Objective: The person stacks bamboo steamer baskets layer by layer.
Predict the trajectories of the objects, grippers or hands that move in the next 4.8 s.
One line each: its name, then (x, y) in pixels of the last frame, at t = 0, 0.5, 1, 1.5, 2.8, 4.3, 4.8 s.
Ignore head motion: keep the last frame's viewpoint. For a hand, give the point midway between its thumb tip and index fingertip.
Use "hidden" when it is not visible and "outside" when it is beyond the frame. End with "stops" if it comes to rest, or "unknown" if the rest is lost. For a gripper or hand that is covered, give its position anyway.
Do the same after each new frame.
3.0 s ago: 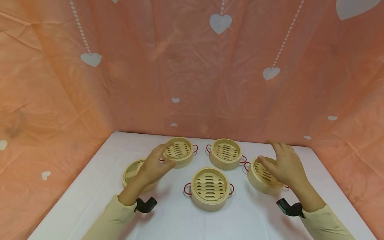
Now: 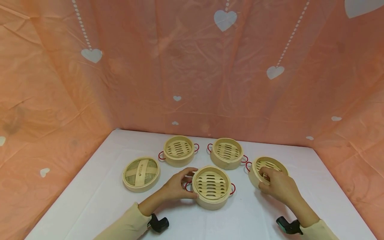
bamboo steamer basket with red handles: (268, 174) (270, 172) (269, 168) (260, 164) (225, 170) (214, 178) (214, 178)
right hand: (259, 180) (261, 176) (260, 173) (253, 172) (219, 184) (205, 193) (205, 192)

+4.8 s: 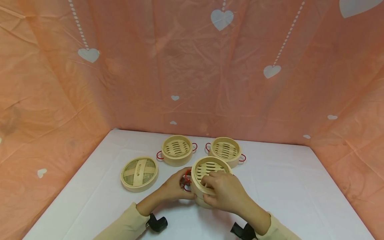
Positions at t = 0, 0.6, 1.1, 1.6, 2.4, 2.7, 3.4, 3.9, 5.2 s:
bamboo steamer basket with red handles: (226, 151) (226, 151) (226, 151) (226, 151) (225, 151) (225, 151) (225, 151) (226, 150) (231, 140)
left hand: (194, 182) (194, 179) (196, 174) stops
right hand: (203, 191) (218, 168) (233, 153) (231, 155) (226, 160) (226, 161) (223, 161) (224, 158) (230, 150)

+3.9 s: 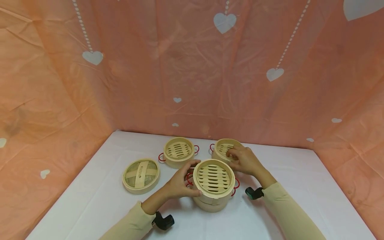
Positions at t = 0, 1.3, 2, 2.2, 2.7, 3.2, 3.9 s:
bamboo steamer basket with red handles: (229, 153) (233, 143) (229, 147) (227, 149) (221, 159) (216, 167) (216, 172)
right hand: (226, 160) (232, 152) (230, 158) (229, 162) (225, 174) (221, 182) (219, 187)

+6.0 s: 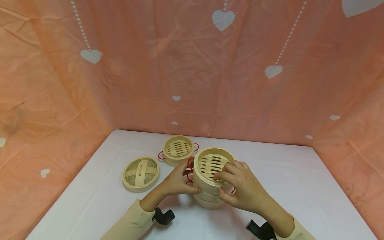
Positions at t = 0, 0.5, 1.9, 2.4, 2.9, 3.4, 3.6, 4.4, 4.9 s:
left hand: (199, 176) (199, 176) (200, 175) (201, 175) (201, 175) (198, 174) (196, 172) (180, 153) (183, 156)
right hand: (215, 186) (215, 185) (211, 184) (213, 184) (215, 185) (224, 171) (227, 168) stops

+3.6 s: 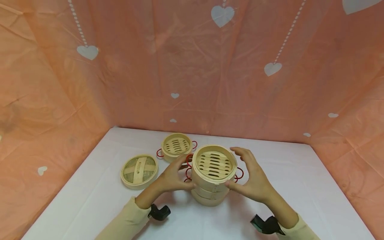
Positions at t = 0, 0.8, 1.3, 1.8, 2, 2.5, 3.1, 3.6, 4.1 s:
left hand: (194, 169) (179, 151) (181, 154) (181, 155) (181, 156) (180, 156) (180, 156) (178, 156) (173, 156)

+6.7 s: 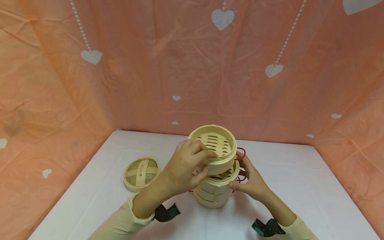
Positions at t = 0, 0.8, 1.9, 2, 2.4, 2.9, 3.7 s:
bamboo steamer basket with red handles: (212, 149) (216, 155) (217, 158) stops
left hand: (209, 163) (215, 170) (219, 172) (219, 172) (219, 171) (216, 169) (179, 167)
right hand: (227, 167) (227, 170) (228, 169) (227, 169) (227, 169) (230, 167) (233, 156)

